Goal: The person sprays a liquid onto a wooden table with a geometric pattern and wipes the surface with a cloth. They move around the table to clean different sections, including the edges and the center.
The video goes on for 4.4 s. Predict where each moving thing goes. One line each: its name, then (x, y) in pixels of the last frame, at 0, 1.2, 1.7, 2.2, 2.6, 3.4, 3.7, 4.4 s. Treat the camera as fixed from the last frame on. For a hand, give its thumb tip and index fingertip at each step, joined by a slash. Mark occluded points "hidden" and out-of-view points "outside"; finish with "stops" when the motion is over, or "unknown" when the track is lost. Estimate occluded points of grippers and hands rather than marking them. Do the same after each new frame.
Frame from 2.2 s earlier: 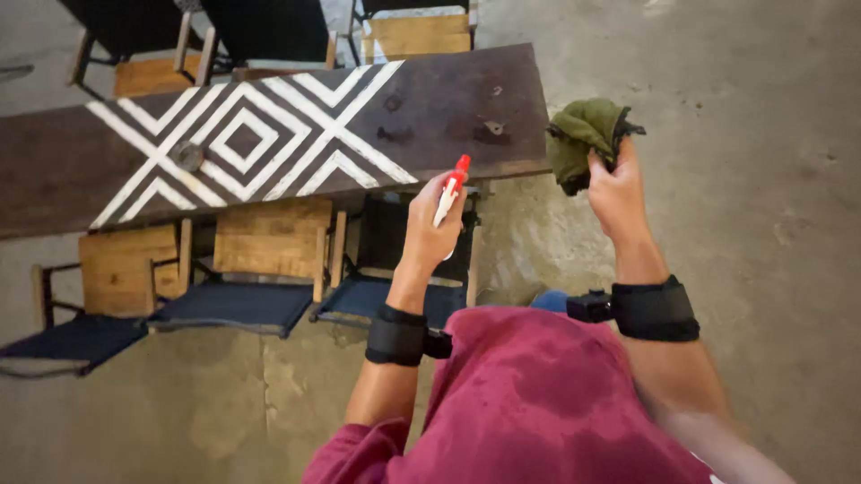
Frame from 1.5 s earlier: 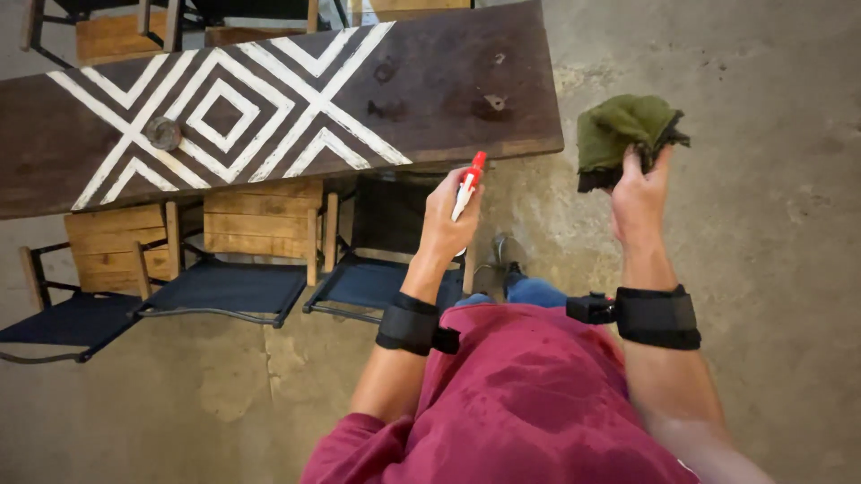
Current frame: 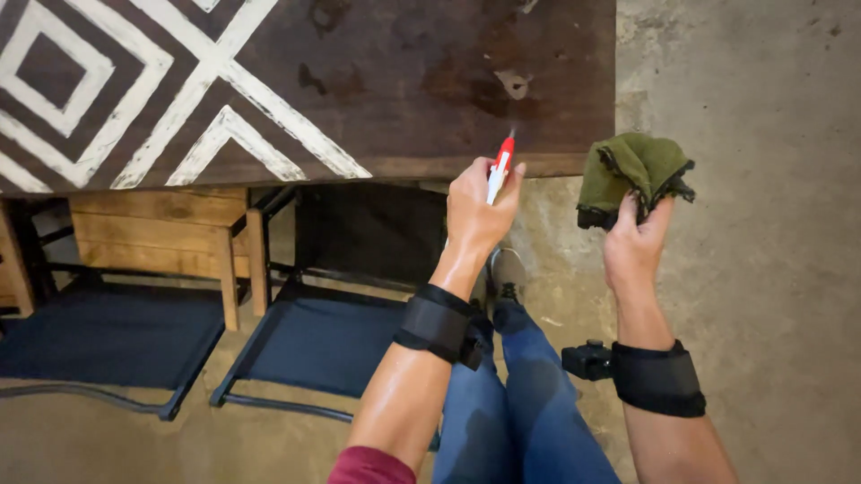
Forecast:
white spray bottle with red nozzle: (499, 172) (385, 143) (385, 132) (375, 79) (407, 113) (447, 165) (475, 211) (447, 231)
olive green cloth: (632, 176) (460, 69) (562, 51) (443, 59) (563, 59) (572, 96) (592, 142) (567, 142)
left hand: (522, 168)/(500, 171) (402, 123)/(389, 116) (399, 114)/(389, 107) (388, 64)/(377, 50) (421, 99)/(411, 87) (463, 152)/(455, 139) (491, 209)/(484, 199) (468, 232)/(451, 228)
right hand: (631, 191)/(648, 170) (445, 109)/(444, 73) (535, 85)/(555, 52) (429, 104)/(427, 67) (541, 94)/(558, 62) (582, 125)/(585, 96) (622, 144)/(612, 125) (553, 177)/(567, 140)

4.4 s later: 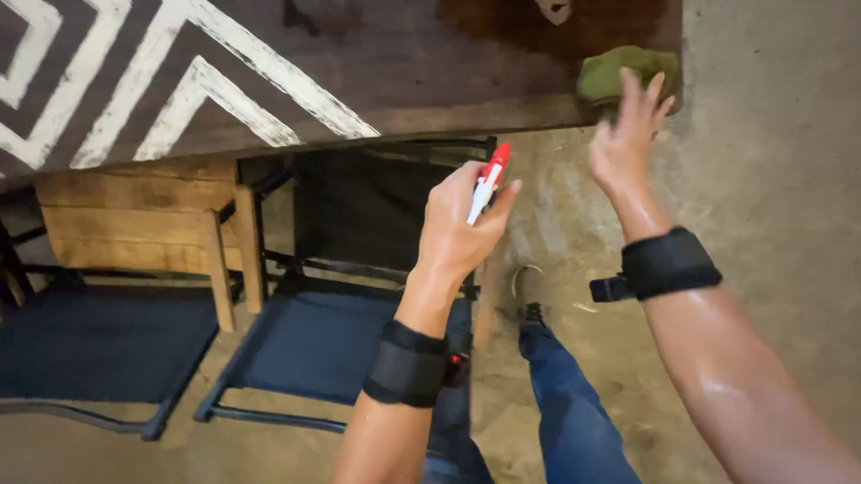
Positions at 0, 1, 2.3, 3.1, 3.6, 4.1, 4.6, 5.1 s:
white spray bottle with red nozzle: (487, 186) (411, 176) (293, 292) outside outside hidden hidden outside
olive green cloth: (626, 77) (525, 60) (486, 160) outside outside outside outside outside
left hand: (517, 184)/(492, 182) (438, 168)/(425, 160) (332, 274)/(316, 255) outside unknown
right hand: (605, 124)/(626, 73) (515, 110)/(525, 58) (523, 178)/(503, 157) outside outside outside outside outside

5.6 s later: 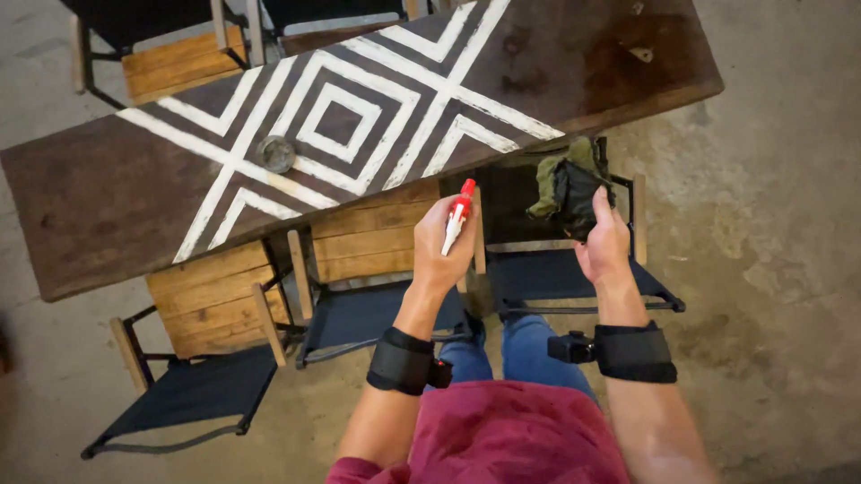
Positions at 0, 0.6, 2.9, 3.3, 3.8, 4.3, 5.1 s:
white spray bottle with red nozzle: (457, 219) (495, 123) (421, 55) (437, 51) (437, 69) (464, 105) (454, 146)
olive green cloth: (569, 190) (581, 123) hidden (470, 55) (458, 64) (525, 73) (507, 98)
left hand: (474, 210)/(467, 201) (508, 112)/(500, 112) (433, 41)/(427, 40) (446, 38)/(438, 35) (447, 61)/(437, 54) (474, 100)/(466, 101) (469, 141)/(458, 140)
right hand: (604, 191)/(582, 184) (602, 122)/(589, 128) unknown

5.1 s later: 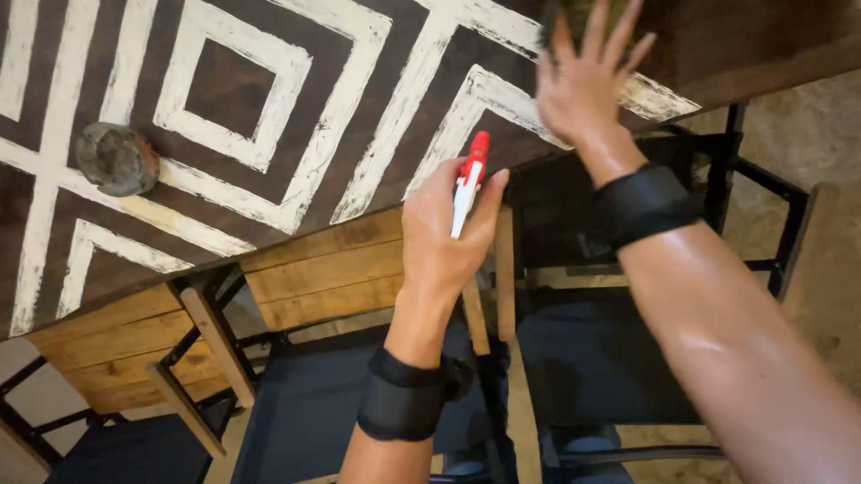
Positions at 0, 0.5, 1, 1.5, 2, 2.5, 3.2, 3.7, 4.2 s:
white spray bottle with red nozzle: (470, 184) (471, 194) (460, 207) (412, 237) (438, 283) outside hidden hidden hidden
olive green cloth: (585, 24) (486, 84) (609, 62) (452, 126) (552, 118) (660, 392) hidden hidden outside
left hand: (506, 174)/(479, 167) (501, 182)/(479, 176) (492, 190)/(469, 185) (447, 222)/(427, 212) (477, 261)/(448, 251) outside unknown
right hand: (542, 56)/(560, 13) (499, 149)/(479, 98) (558, 114)/(579, 63) (447, 199)/(440, 141) (578, 118)/(578, 89) (705, 449)/(716, 353) outside unknown

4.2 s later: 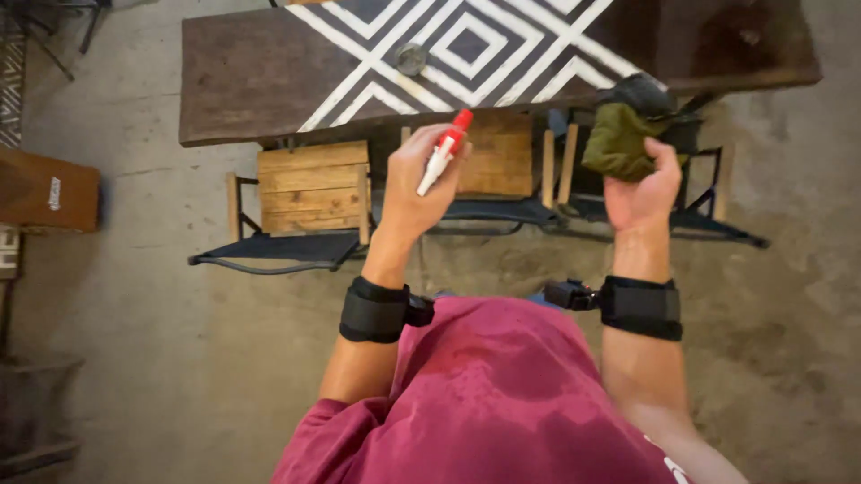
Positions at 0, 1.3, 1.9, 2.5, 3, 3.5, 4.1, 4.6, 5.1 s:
white spray bottle with red nozzle: (444, 153) (464, 48) (497, 24) (526, 29) (527, 34) (497, 28) (500, 10) (489, 18) (504, 15)
olive green cloth: (632, 129) (599, 69) (576, 60) (575, 42) (582, 38) (519, 26) (553, 21) (539, 22) (539, 30)
left hand: (466, 149)/(458, 130) (482, 38)/(477, 31) (512, 16)/(507, 13) (537, 25)/(530, 28) (540, 28)/(527, 40) (510, 22)/(505, 26) (514, 4)/(507, 7) (502, 11)/(496, 14) (517, 9)/(510, 10)
right hand: (654, 139)/(628, 110) (617, 70)/(596, 60) (582, 60)/(572, 55) (575, 44)/(577, 41) (580, 38)/(586, 36) (511, 27)/(523, 17) (543, 24)/(555, 12) (518, 29)/(532, 14) (525, 52)/(528, 31)

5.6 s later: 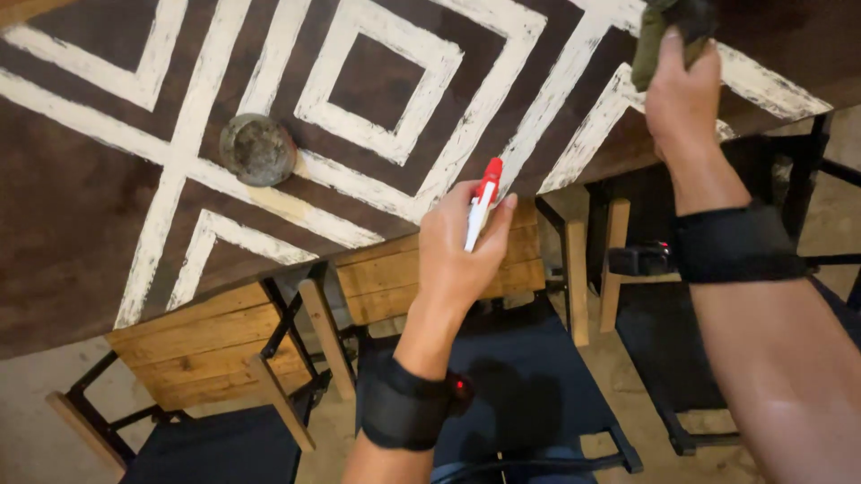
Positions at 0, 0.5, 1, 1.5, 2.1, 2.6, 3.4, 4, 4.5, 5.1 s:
white spray bottle with red nozzle: (483, 204) (499, 228) (444, 262) (446, 264) (439, 224) (361, 244) outside outside hidden hidden
olive green cloth: (673, 35) (654, 95) (559, 100) (477, 160) (582, 128) (414, 177) (626, 319) outside outside outside
left hand: (510, 197)/(491, 189) (525, 220)/(498, 226) (473, 250)/(456, 244) (475, 251)/(459, 242) (470, 215)/(454, 202) (393, 230)/(376, 216) outside unknown
right hand: (667, 35)/(655, 35) (638, 114)/(643, 102) (512, 121)/(541, 67) (478, 217)/(457, 167) (537, 173)/(566, 122) (417, 241)/(395, 192) (697, 339)/(644, 291) outside outside outside

